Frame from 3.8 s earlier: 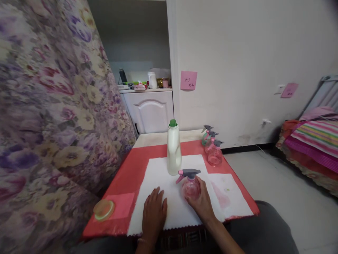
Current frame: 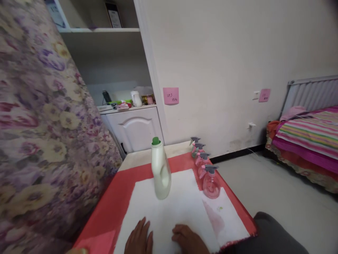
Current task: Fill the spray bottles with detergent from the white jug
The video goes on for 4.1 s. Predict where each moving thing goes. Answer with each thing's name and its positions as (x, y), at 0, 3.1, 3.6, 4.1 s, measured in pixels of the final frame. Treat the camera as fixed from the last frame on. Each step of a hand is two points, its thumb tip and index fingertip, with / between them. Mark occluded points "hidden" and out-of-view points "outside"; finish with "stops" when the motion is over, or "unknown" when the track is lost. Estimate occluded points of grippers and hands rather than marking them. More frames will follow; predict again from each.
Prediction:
left hand: (150, 234)/(149, 222) (167, 251)/(170, 235) unknown
right hand: outside/(171, 242) outside/(178, 240) unknown

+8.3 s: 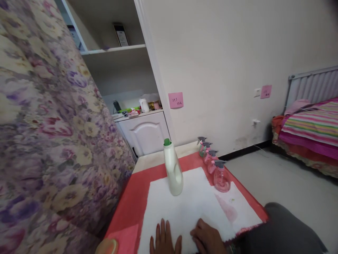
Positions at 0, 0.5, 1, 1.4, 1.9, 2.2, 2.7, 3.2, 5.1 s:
right hand: (197, 239)/(192, 237) (198, 251)/(192, 242) (199, 251)/(193, 241) outside/(194, 242) outside/(195, 243) (203, 253)/(195, 244) (203, 253)/(195, 244) outside/(195, 243) (208, 248)/(205, 246)

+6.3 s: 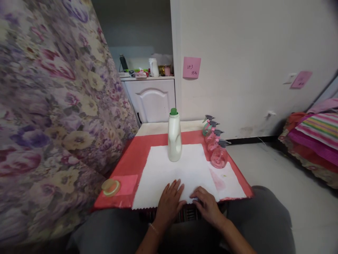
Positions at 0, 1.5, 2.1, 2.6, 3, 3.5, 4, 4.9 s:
left hand: (183, 200)/(184, 186) (186, 205)/(185, 186) (184, 201)/(185, 186) (185, 202)/(185, 187) (185, 203)/(185, 187) (184, 204)/(185, 187) (184, 202)/(184, 187) (178, 202)/(176, 187)
right hand: (196, 201)/(191, 200) (194, 204)/(190, 199) (194, 201)/(190, 199) (192, 202)/(190, 199) (192, 203)/(190, 200) (192, 202)/(190, 201) (192, 201)/(190, 200) (183, 200)/(181, 199)

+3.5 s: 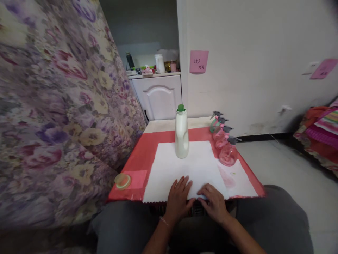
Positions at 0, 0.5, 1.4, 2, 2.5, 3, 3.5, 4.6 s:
left hand: (192, 199)/(193, 182) (192, 196)/(192, 182) (186, 196)/(184, 182) (186, 199)/(184, 182) (180, 199)/(178, 180) (178, 200)/(176, 181) (179, 196)/(177, 180) (166, 198)/(165, 183)
right hand: (200, 198)/(198, 196) (200, 196)/(198, 195) (191, 195)/(189, 194) (191, 198)/(189, 195) stops

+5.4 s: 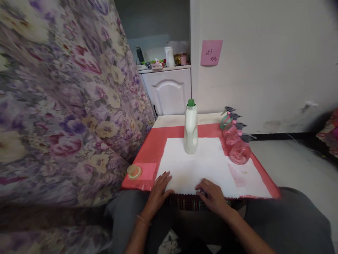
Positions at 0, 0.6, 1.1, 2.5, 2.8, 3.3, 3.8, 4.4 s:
left hand: (172, 190)/(172, 177) (159, 191)/(162, 185) (154, 191)/(157, 190) (144, 198)/(149, 194) (124, 196)/(130, 192) (126, 185)/(126, 184) stops

